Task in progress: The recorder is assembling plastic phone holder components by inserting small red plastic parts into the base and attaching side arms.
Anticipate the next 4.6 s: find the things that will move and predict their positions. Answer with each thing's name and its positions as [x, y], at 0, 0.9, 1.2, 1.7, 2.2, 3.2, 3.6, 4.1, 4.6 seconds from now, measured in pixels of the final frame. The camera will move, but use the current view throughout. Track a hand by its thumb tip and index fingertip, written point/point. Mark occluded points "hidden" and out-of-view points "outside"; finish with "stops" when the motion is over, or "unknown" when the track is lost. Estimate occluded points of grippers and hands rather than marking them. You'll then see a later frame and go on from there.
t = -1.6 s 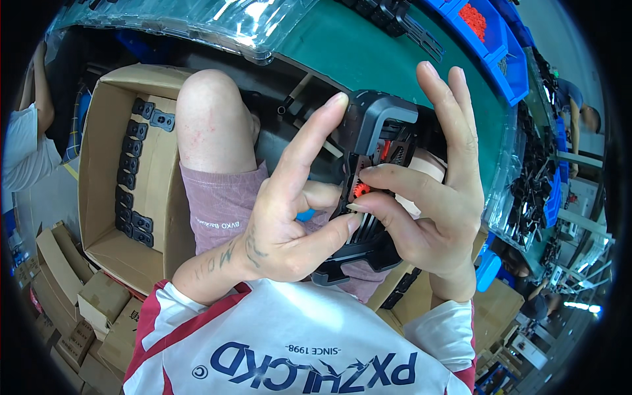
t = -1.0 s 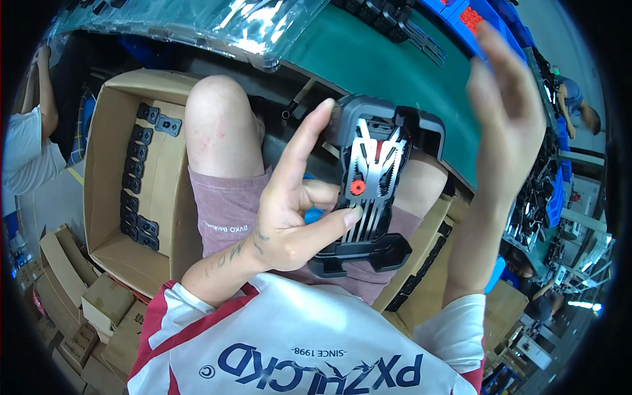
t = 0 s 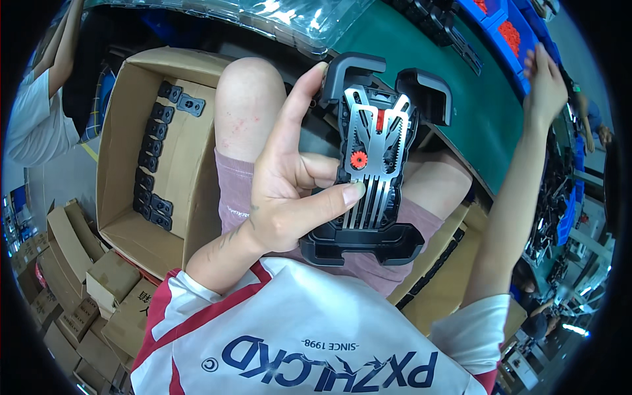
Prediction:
black phone holder assembly: [375, 158] [390, 183] [388, 188] [385, 188] [379, 188] [360, 188] [351, 179] [359, 179] [400, 161]
small red gear: [358, 160] [374, 186] [371, 189] [371, 195] [364, 189] [347, 189] [337, 180] [345, 180] [385, 156]
small red gear: hidden [404, 192] [402, 195] [401, 196] [392, 194] [373, 191] [364, 183] [372, 184] [415, 162]
thin metal spring: hidden hidden hidden hidden hidden hidden hidden [550, 85] [435, 204]
left hand: [352, 194]/[308, 75] [363, 217]/[333, 104] [362, 215]/[323, 95] [357, 214]/[328, 95] [352, 213]/[325, 105] [338, 211]/[304, 102] [334, 199]/[281, 90] [340, 204]/[295, 98] [376, 189]/[338, 83]
right hand: [540, 49]/[532, 50] [396, 205]/[407, 183] [392, 206]/[407, 183] [389, 203]/[414, 196] [403, 197]/[419, 201] [527, 76]/[524, 78] [536, 74]/[533, 74] [556, 80]/[552, 83] [426, 166]/[423, 159]

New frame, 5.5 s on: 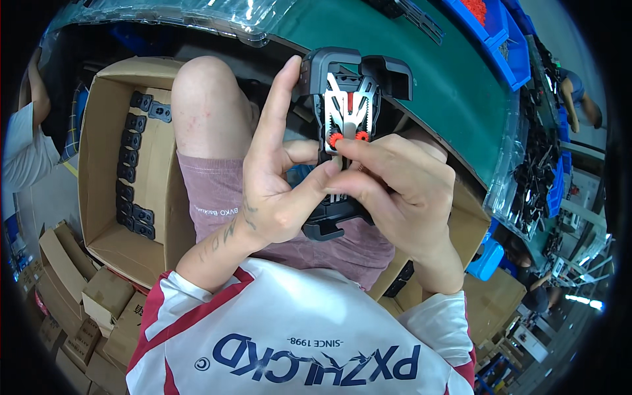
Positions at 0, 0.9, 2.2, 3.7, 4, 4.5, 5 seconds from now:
black phone holder assembly: [348, 138] [347, 134] [361, 147] [430, 158] [430, 160] [406, 154] [396, 158]
small red gear: [335, 140] [334, 136] [349, 145] [423, 155] [422, 158] [400, 151] [390, 155]
small red gear: [361, 136] [360, 132] [376, 147] [439, 159] [438, 162] [413, 153] [403, 157]
thin metal spring: hidden [344, 170] [357, 182] [426, 185] [424, 188] [400, 183] [392, 186]
thin metal spring: hidden hidden [386, 181] [431, 186] [429, 189] [404, 184] [397, 186]
left hand: [324, 169]/[279, 71] [318, 168]/[277, 69] [337, 174]/[293, 68] [405, 191]/[414, 100] [416, 179]/[399, 93] [402, 171]/[397, 115] [392, 173]/[389, 126]
right hand: [342, 176]/[347, 165] [350, 190]/[345, 171] [380, 201]/[384, 162] [459, 208]/[469, 194] [432, 224]/[437, 219] [390, 227]/[398, 228] [428, 243]/[430, 239]

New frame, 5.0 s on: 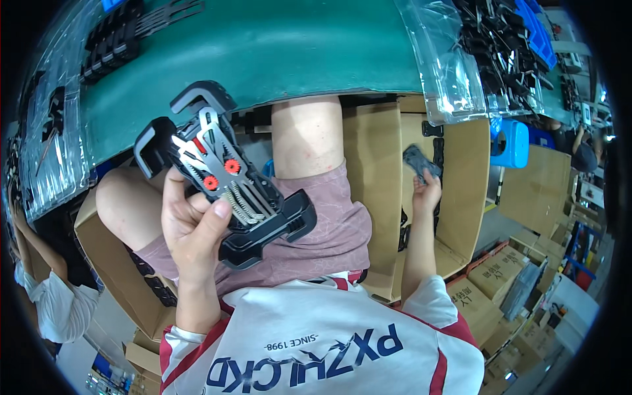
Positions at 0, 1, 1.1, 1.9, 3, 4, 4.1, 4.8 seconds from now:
black phone holder assembly: [222, 177] [152, 213] [153, 213] [152, 216] [191, 237] [176, 247] [174, 248] [165, 238]
small red gear: [210, 183] [150, 223] [150, 223] [156, 226] hidden hidden hidden hidden
small red gear: [232, 167] [151, 200] [152, 201] [151, 201] hidden hidden hidden hidden
thin metal spring: [238, 207] [176, 223] [177, 224] [168, 218] hidden hidden hidden hidden
thin metal spring: [246, 202] [176, 216] [177, 216] [166, 211] hidden hidden hidden hidden
black plastic back cover: [421, 163] [358, 113] [358, 114] [208, 237] hidden hidden hidden [171, 230]
left hand: [220, 200]/[193, 155] [163, 232]/[147, 211] [163, 231]/[148, 210] [167, 232]/[153, 224] [191, 247]/[166, 223] [191, 245]/[158, 221] [189, 241]/[156, 219] [186, 239]/[149, 187]
right hand: [428, 173]/[429, 166] [401, 125]/[353, 101] [398, 125]/[349, 103] [201, 252]/[173, 162] [210, 238]/[191, 217] [171, 262]/[164, 227] [167, 260]/[164, 226] [166, 218]/[160, 154]

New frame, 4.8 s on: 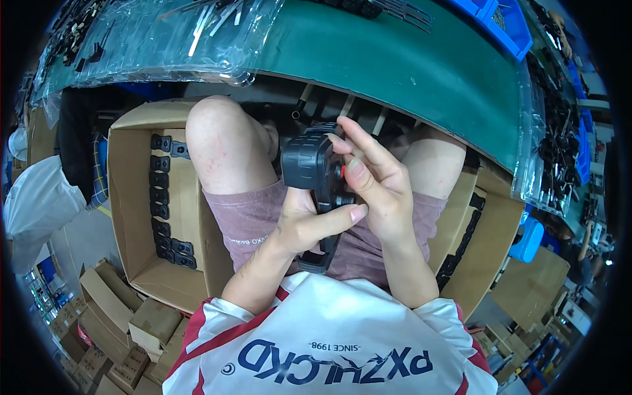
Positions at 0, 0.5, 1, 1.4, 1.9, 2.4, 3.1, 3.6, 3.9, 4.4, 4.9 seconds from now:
black phone holder assembly: [321, 193] [257, 175] [256, 174] [536, 35] hidden hidden hidden hidden hidden hidden hidden
black plastic back cover: [337, 188] [262, 174] [256, 172] hidden hidden hidden hidden hidden hidden hidden hidden
black plastic base plate: [180, 149] [180, 149] [180, 149] [180, 149] [180, 149] [180, 149] [201, 156] [191, 168] [254, 168] [374, 196] [348, 187]
red plastic button: hidden hidden hidden hidden hidden hidden hidden [420, 95] [290, 159] [370, 173] [348, 160]
left hand: [351, 203]/[342, 136] [294, 174]/[237, 121] [279, 170]/[219, 116] [359, 216]/[347, 127] [259, 203]/[253, 168] [190, 174]/[188, 169] [195, 160]/[195, 153] [179, 174]/[195, 151] [241, 183]/[262, 146] [356, 210]/[371, 173] [330, 188]/[337, 151]
right hand: [348, 174]/[358, 115] [301, 264]/[336, 163] [300, 275]/[342, 161] [552, 91]/[523, 60] outside outside [460, 3]/outside [425, 87]/[410, 77] [300, 167]/[297, 150] [407, 164]/[412, 133] [543, 85]/[542, 68]

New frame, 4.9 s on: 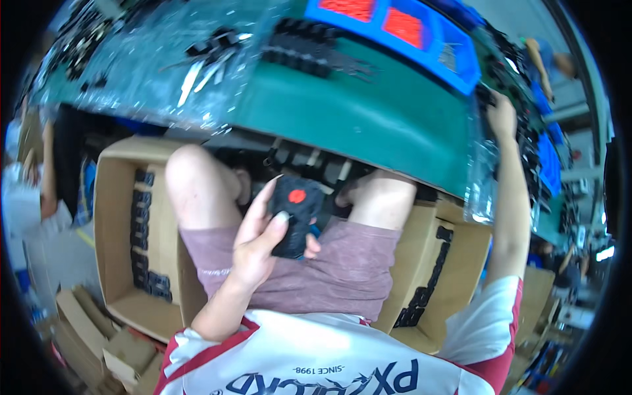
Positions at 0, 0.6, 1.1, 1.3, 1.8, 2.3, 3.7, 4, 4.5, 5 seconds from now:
black plastic base plate: [293, 217] [292, 210] [279, 212] [275, 213] [260, 211] [211, 214] [262, 222] [261, 222] [264, 224] [253, 204]
red plastic button: [296, 197] [298, 190] [287, 191] [284, 192] [270, 193] [219, 195] [277, 199] [274, 197] [276, 199] [252, 178]
black corner arm with metal rack: [486, 97] [383, 151] [314, 185] [308, 185] [287, 184] [243, 184] [310, 197] [306, 197] [307, 198] [273, 157]
black corner arm with metal rack: hidden hidden hidden hidden hidden [193, 51] [253, 176] [253, 175] [248, 181] [230, 164]
black clamp with slotted metal plate: [331, 57] [331, 57] [331, 57] [331, 57] [331, 57] [331, 57] [331, 57] [331, 57] [331, 57] [344, 70]
left hand: [280, 219]/[288, 189] [274, 206]/[292, 187] [243, 204]/[280, 184] [238, 204]/[279, 184] [258, 209]/[272, 195] [218, 213]/[225, 201] [268, 224]/[272, 214] [267, 221]/[270, 214] [265, 207]/[259, 226] [248, 192]/[246, 210]
right hand: [496, 107]/[494, 91] [401, 146]/[387, 123] [327, 178]/[316, 157] [321, 178]/[316, 152] [291, 183]/[294, 152] [197, 41]/[205, 34] [256, 182]/[254, 156] [257, 184]/[248, 156] [251, 182]/[245, 159] [348, 78]/[356, 62]

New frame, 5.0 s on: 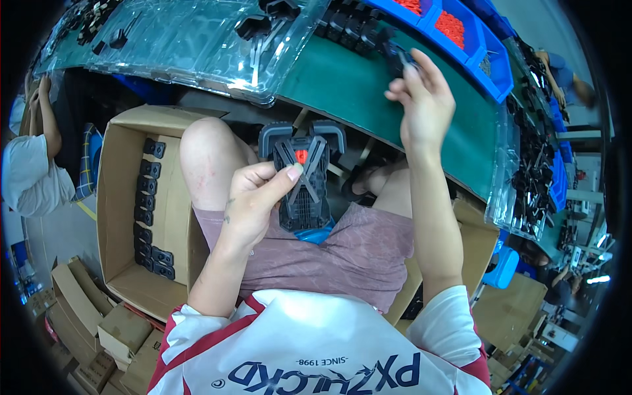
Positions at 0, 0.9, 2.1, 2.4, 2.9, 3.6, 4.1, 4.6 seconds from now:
black plastic base plate: [302, 185] [327, 178] [364, 170] [360, 174] [363, 178] [375, 195] [332, 185] [317, 177]
red plastic button: [301, 156] [324, 148] [364, 139] [360, 138] [366, 142] [381, 165] [329, 149] [317, 145]
black corner arm with metal rack: [327, 136] [347, 130] [388, 120] [387, 116] [396, 124] [418, 151] [363, 127] [351, 117]
black corner arm with metal rack: [278, 138] [300, 129] [344, 115] [339, 112] [342, 119] [355, 134] [293, 125] [284, 120]
black clamp with slotted metal plate: [400, 61] [431, 170] [387, 229] [359, 219] [357, 221] [368, 249] [335, 236] [318, 237]
left hand: [294, 171]/[290, 190] [309, 165]/[320, 159] [354, 151]/[360, 162] [349, 153]/[359, 159] [354, 197]/[362, 165] [361, 228]/[361, 154] [317, 209]/[261, 117] [301, 210]/[250, 117]
right hand: [408, 70]/[413, 56] [413, 188]/[426, 171] [395, 238]/[408, 220] [365, 230]/[362, 231] [360, 236]/[357, 232] [376, 217]/[387, 154] [378, 175]/[368, 112] [444, 25]/[441, 22]

